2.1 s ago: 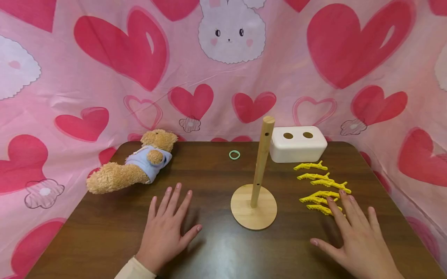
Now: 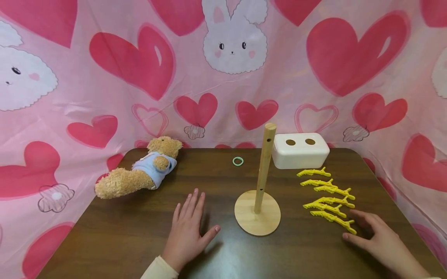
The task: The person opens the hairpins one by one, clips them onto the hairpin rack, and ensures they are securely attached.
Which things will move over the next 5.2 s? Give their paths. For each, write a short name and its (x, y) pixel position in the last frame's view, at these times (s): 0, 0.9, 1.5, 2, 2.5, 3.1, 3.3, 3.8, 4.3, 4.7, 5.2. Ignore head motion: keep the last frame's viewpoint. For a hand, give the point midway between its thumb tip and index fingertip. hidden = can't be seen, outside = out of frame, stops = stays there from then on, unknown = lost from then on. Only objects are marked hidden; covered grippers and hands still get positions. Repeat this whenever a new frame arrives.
yellow hair clip: (333, 219) (332, 221) (320, 220) (306, 220) (291, 217) (280, 215) (276, 214) (268, 212) (266, 211) (262, 213) (261, 213)
left hand: (212, 212) (230, 213) (241, 214) (242, 216) stops
right hand: (349, 225) (351, 230) (339, 234) (323, 235) (307, 231) (294, 225) (290, 225) (282, 221) (279, 220) (274, 218) (273, 218)

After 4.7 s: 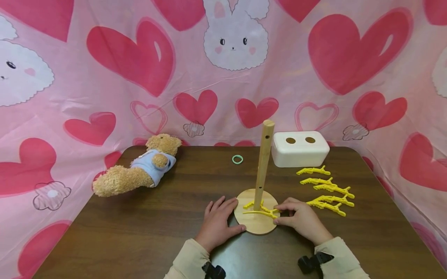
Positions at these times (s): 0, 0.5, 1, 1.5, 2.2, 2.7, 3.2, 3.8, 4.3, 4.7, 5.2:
yellow hair clip: (325, 205) (325, 205) (325, 205) (325, 205) (325, 205) (319, 205) (318, 205) (313, 204) (303, 206) (295, 206) (280, 208)
right hand: (274, 217) (273, 216) (284, 215) (304, 212) (325, 209) (331, 208) (334, 215) (331, 217) (320, 218) (311, 218) (296, 219)

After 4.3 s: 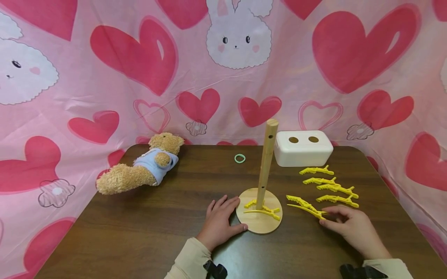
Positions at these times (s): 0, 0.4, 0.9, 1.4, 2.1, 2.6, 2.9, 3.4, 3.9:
yellow hair clip: (306, 206) (297, 206) (283, 208) (278, 207) (270, 206) (265, 205) (263, 205) (259, 200) (260, 199)
right hand: (322, 219) (313, 219) (298, 219) (292, 215) (285, 213) (280, 212) (277, 211) (273, 205) (275, 204)

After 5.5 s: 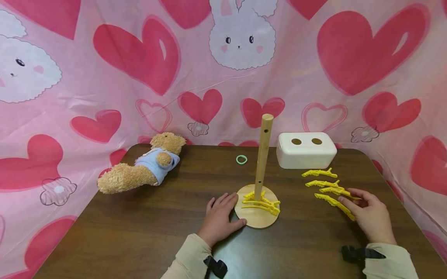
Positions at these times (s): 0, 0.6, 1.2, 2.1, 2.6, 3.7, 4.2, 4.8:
yellow hair clip: (335, 204) (335, 205) (327, 196) (298, 193) (285, 196) (268, 198) (265, 198) (262, 199)
right hand: (348, 196) (352, 215) (347, 205) (314, 203) (300, 205) (284, 205) (280, 203) (276, 204)

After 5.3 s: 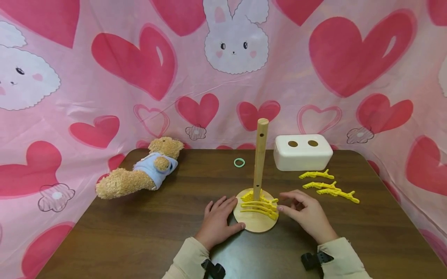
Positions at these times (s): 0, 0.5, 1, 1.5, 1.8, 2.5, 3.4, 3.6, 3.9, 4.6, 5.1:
yellow hair clip: (338, 193) (338, 193) (338, 193) (335, 193) (333, 199) (335, 199) (317, 185) (308, 186) (298, 189) (278, 194) (269, 197)
right hand: (280, 203) (304, 194) (327, 194) (338, 195) (341, 195) (350, 209) (332, 197) (323, 196) (314, 199) (293, 205) (286, 206)

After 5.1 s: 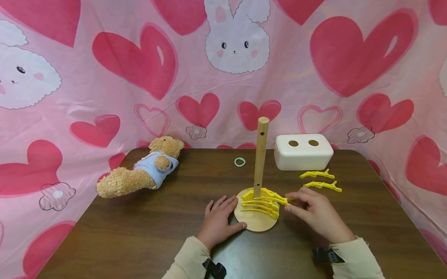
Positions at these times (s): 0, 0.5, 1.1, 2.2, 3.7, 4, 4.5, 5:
right hand: (286, 205) (283, 204) (280, 203) (275, 204) (322, 187) (329, 188) (336, 194) (329, 192)

